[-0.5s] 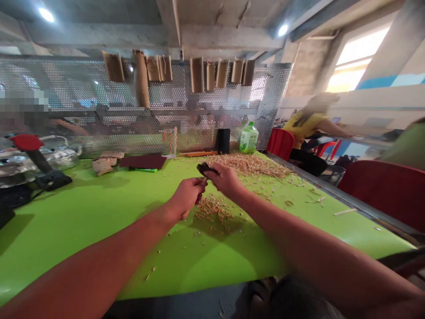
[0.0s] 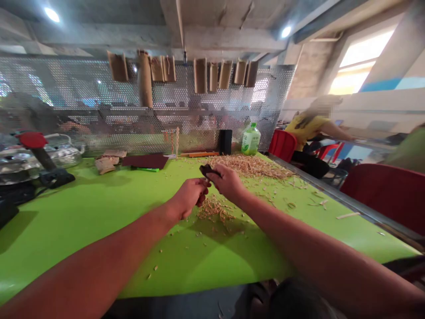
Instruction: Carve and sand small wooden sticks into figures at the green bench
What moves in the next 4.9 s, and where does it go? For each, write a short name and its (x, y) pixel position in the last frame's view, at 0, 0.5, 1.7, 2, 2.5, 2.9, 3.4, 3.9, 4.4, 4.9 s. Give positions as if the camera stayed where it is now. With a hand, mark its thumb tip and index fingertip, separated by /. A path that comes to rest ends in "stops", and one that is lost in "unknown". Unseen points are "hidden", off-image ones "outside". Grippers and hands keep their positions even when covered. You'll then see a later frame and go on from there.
carved wooden stick: (207, 181) (210, 180) (208, 174) (212, 175) (210, 178) (207, 176) (209, 173) (210, 171) (214, 176) (208, 179)
folded dark sandpaper piece: (207, 170) (214, 163) (234, 149) (223, 154) (212, 164) (207, 164) (204, 171) (233, 156) (224, 154) (207, 167)
left hand: (208, 182)/(210, 186) (209, 185)/(211, 187) (208, 176)/(213, 181) (211, 181)/(212, 184) (212, 182)/(208, 190) (210, 182)/(210, 187) (208, 184)/(208, 186) (209, 182)/(210, 181) (216, 184)/(216, 186) (215, 187)/(214, 186)
right hand: (212, 167)/(217, 173) (214, 166)/(219, 171) (233, 151)/(237, 157) (225, 155)/(230, 161) (216, 163)/(222, 169) (212, 168)/(218, 173) (212, 168)/(218, 174) (231, 154)/(236, 160) (224, 158)/(230, 165) (214, 167)/(220, 172)

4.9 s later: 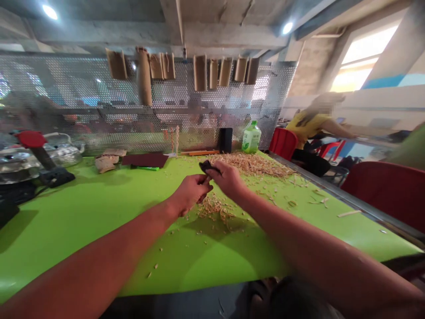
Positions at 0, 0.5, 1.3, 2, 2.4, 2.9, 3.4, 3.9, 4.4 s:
carved wooden stick: (207, 178) (206, 181) (197, 148) (206, 159) (213, 167) (182, 147) (211, 162) (202, 161) (211, 175)
folded dark sandpaper piece: (207, 167) (204, 170) (211, 168) (220, 161) (206, 163) (212, 162) (213, 162) (208, 165) (207, 166)
left hand: (215, 186)/(214, 186) (213, 189)/(211, 187) (200, 162)/(200, 152) (207, 167)/(206, 176) (214, 175)/(212, 181) (191, 157)/(192, 158) (210, 170)/(206, 181) (205, 170)/(201, 179) (210, 176)/(204, 186)

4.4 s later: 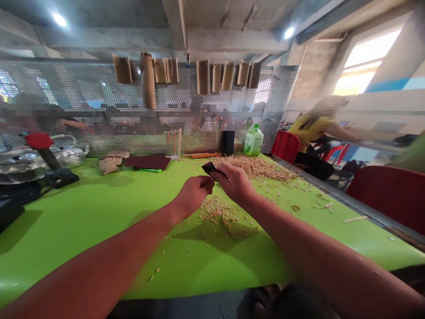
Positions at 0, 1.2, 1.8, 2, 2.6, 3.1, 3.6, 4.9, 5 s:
carved wooden stick: (214, 177) (213, 178) (215, 173) (209, 163) (202, 162) (202, 166) (212, 166) (197, 172) (190, 162)
folded dark sandpaper piece: (210, 168) (210, 168) (209, 169) (211, 167) (220, 163) (221, 161) (219, 162) (213, 178) (215, 172)
left hand: (212, 178)/(207, 188) (214, 178)/(209, 189) (214, 180)/(210, 190) (212, 175)/(207, 185) (206, 170)/(206, 170) (208, 169)/(209, 165) (211, 172)/(215, 174) (196, 172)/(194, 171) (186, 161)/(184, 158)
right hand: (213, 172)/(220, 180) (213, 172)/(222, 180) (212, 173)/(220, 181) (213, 172)/(221, 179) (222, 164)/(227, 172) (222, 163)/(228, 171) (220, 166)/(224, 172) (213, 181)/(222, 186) (215, 177)/(223, 182)

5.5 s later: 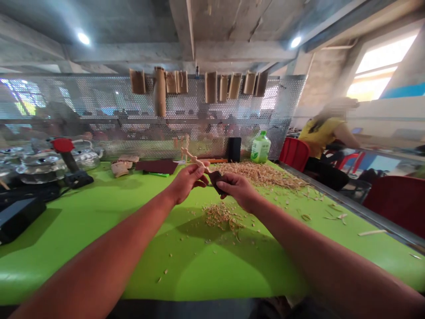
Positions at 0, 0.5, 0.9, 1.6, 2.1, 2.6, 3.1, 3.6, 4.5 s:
carved wooden stick: (199, 163) (205, 167) (216, 173) (218, 175) (223, 181) (204, 167) (199, 165) (209, 171) (218, 174)
folded dark sandpaper piece: (216, 181) (218, 180) (229, 167) (221, 170) (222, 169) (224, 169) (219, 176) (227, 174) (226, 166)
left hand: (206, 168)/(210, 167) (206, 170)/(209, 171) (218, 178)/(218, 177) (220, 180)/(218, 179) (226, 183)/(222, 185) (215, 173)/(214, 171) (211, 167)/(211, 174) (219, 174)/(215, 184) (218, 181)/(221, 184)
right hand: (216, 184)/(220, 188) (217, 184)/(216, 186) (228, 169)/(232, 176) (224, 175)/(227, 180) (224, 176)/(230, 184) (228, 171)/(231, 179) (223, 180)/(220, 173) (222, 176)/(221, 174) (228, 171)/(227, 176)

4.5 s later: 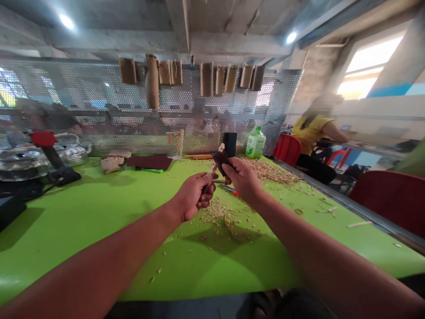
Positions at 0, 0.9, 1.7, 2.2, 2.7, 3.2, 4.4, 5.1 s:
carved wooden stick: (214, 169) (218, 177) (216, 175) (220, 180) (219, 181) (219, 180) (216, 173) (219, 181)
folded dark sandpaper piece: (221, 161) (215, 165) (214, 166) (215, 165) (214, 167) (214, 166) (218, 164) (214, 166)
left hand: (213, 176)/(216, 179) (217, 177)/(216, 188) (215, 178)/(215, 188) (218, 179)/(218, 191) (217, 179)/(217, 192) (217, 179)/(217, 190) (218, 178)/(218, 190) (221, 181)/(219, 195)
right hand: (223, 166)/(223, 171) (219, 172)/(223, 178) stops

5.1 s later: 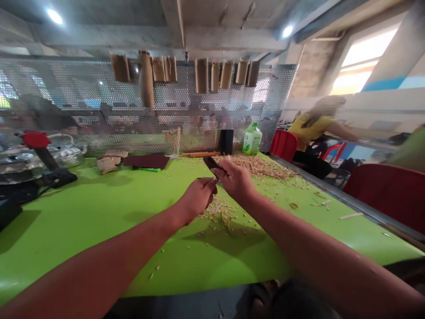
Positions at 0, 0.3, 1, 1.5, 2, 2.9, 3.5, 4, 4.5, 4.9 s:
carved wooden stick: (216, 178) (210, 171) (208, 169) (212, 171) (219, 179) (213, 164) (211, 161) (211, 165) (208, 163) (198, 156)
folded dark sandpaper piece: (211, 164) (212, 163) (211, 163) (213, 163) (217, 161) (224, 157) (214, 162) (212, 163) (211, 165) (225, 156)
left hand: (217, 179)/(215, 192) (211, 174)/(211, 186) (210, 173)/(211, 184) (213, 174)/(212, 187) (219, 179)/(216, 192) (213, 172)/(215, 182) (212, 168)/(211, 181) (212, 169)/(210, 182) (206, 165)/(205, 177) (200, 164)/(204, 171)
right hand: (216, 169)/(223, 176) (216, 169)/(223, 175) (216, 169)/(222, 175) (216, 168)/(223, 174) (218, 167)/(228, 174) (224, 162)/(228, 168) (217, 167)/(224, 175) (216, 169)/(224, 178) (217, 171)/(227, 179) (225, 161)/(230, 170)

